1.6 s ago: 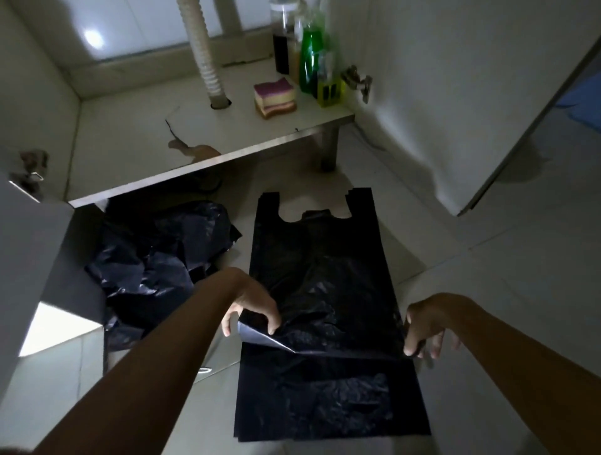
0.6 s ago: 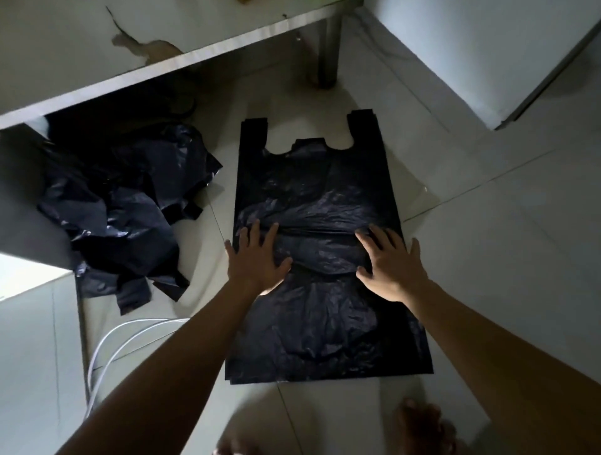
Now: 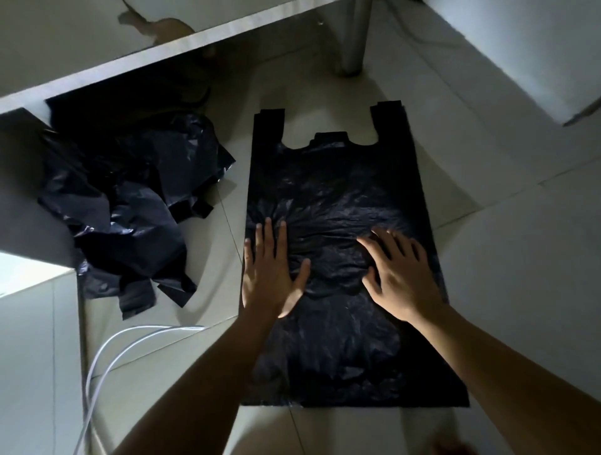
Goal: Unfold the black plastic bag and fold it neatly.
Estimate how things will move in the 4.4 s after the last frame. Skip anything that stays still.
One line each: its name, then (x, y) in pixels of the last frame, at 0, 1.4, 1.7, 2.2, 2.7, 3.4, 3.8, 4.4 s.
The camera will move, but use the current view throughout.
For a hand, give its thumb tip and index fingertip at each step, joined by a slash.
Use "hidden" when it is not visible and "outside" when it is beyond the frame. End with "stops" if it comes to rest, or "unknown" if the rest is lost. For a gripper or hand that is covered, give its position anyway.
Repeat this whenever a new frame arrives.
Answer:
black plastic bag: (338, 267) (337, 209) stops
black plastic bag: (127, 225) (86, 191) (8, 138) outside outside outside outside hidden
left hand: (306, 260)/(279, 223) outside outside unknown
right hand: (370, 272)/(365, 241) (170, 191)/(178, 197) (118, 219)/(138, 203) unknown

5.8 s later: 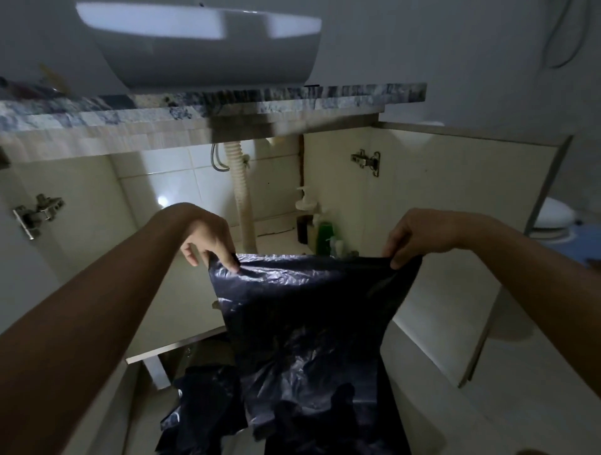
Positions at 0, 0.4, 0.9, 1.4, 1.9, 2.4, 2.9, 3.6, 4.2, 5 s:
black plastic bag: (315, 342) (334, 297) (340, 326) (346, 395) outside outside outside outside outside outside
left hand: (235, 274)/(232, 270) (267, 213)/(259, 205) (263, 301)/(263, 293) (279, 419)/(277, 414) outside outside outside (293, 375)/(267, 365) (278, 363)/(273, 367) (275, 339)/(276, 341)
right hand: (392, 267)/(385, 259) (403, 204)/(395, 201) (428, 307)/(430, 307) (434, 452)/(432, 443) outside outside outside (351, 442)/(354, 414) stops

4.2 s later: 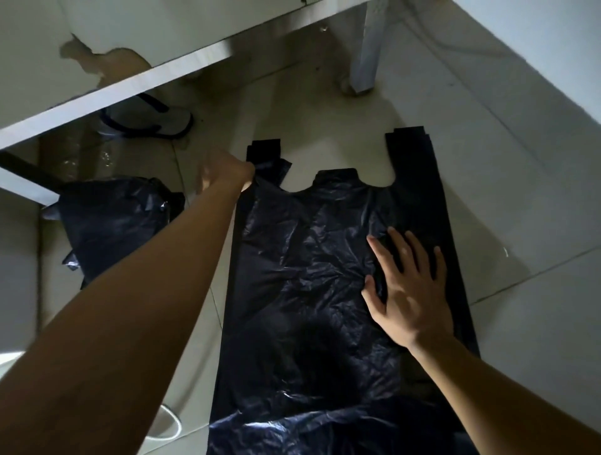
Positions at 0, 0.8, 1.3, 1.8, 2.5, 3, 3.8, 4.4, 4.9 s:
black plastic bag: (333, 314) (339, 308) (342, 339) (337, 380) (331, 400) (334, 420) (235, 426) stops
black plastic bag: (117, 220) (117, 220) (117, 220) (117, 220) (117, 220) (117, 220) (117, 220) (98, 233) outside
left hand: (248, 169)/(240, 175) (236, 129)/(238, 131) (302, 216)/(271, 190) (301, 233)/(271, 201) (308, 298)/(280, 257) (322, 345)/(299, 296) (264, 300)/(251, 273) (128, 254)/(128, 246) outside
right hand: (370, 279)/(377, 239) (372, 280)/(378, 240) (372, 279)/(378, 240) (370, 284)/(383, 233) (378, 315)/(390, 267) (372, 358)/(376, 303) (345, 328)/(361, 299) (172, 269)/(173, 269) (75, 240)/(93, 243)

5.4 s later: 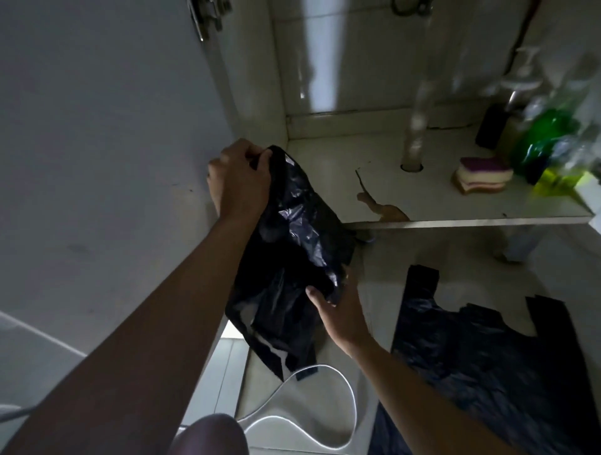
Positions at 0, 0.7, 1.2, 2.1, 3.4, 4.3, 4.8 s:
black plastic bag: (286, 258) (315, 187) (392, 169) outside outside (515, 393) (504, 428)
left hand: (266, 146)/(262, 155) (334, 97)/(323, 114) (356, 0)/(343, 29) (509, 109)/(508, 115) (521, 168)/(503, 176) (430, 408)/(406, 387) (430, 444)/(406, 430)
right hand: (307, 289)/(332, 267) (330, 257)/(368, 186) (526, 102)/(521, 122) outside outside outside outside

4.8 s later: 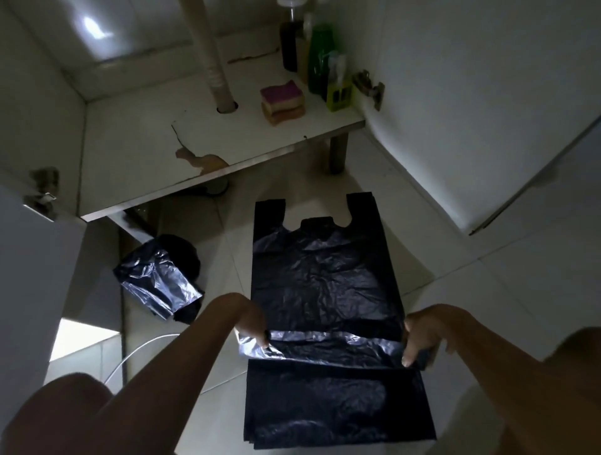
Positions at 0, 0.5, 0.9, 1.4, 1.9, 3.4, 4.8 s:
black plastic bag: (327, 300) (330, 326) (332, 320) (330, 319) (333, 306) (327, 293) (328, 310)
left hand: (270, 340)/(259, 338) (283, 279)/(270, 259) (294, 265)/(281, 244) (293, 256)/(280, 237) (298, 244)/(282, 223) (298, 243)/(278, 224) (309, 312)/(291, 284)
right hand: (416, 365)/(408, 340) (355, 281)/(362, 270) (353, 277)/(363, 254) (357, 267)/(371, 246) (349, 252)/(366, 231) (345, 242)/(356, 223) (347, 329)/(354, 296)

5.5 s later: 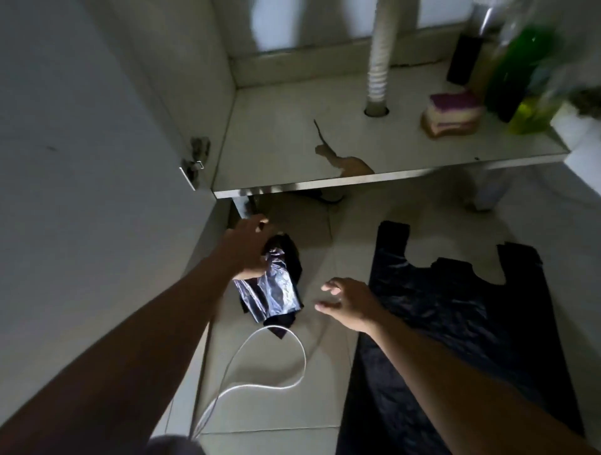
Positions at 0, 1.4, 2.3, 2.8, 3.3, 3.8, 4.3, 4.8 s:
black plastic bag: (286, 255) (256, 178) (276, 251) (277, 236) (339, 182) (454, 103) (542, 209) (522, 144)
black plastic bag: (269, 289) (226, 225) (243, 305) (240, 314) (244, 289) (235, 237) (320, 327) (320, 327)
left hand: (265, 262)/(276, 231) (148, 89)/(160, 99) (207, 281)/(210, 270) (242, 230)/(253, 188) (179, 206)/(182, 198) (208, 156)/(200, 141) (530, 154)/(528, 1) outside
right hand: (315, 306)/(323, 291) (281, 320)/(287, 319) (264, 217)/(267, 216) (262, 200)/(256, 197) (397, 80)/(397, 85) outside outside outside

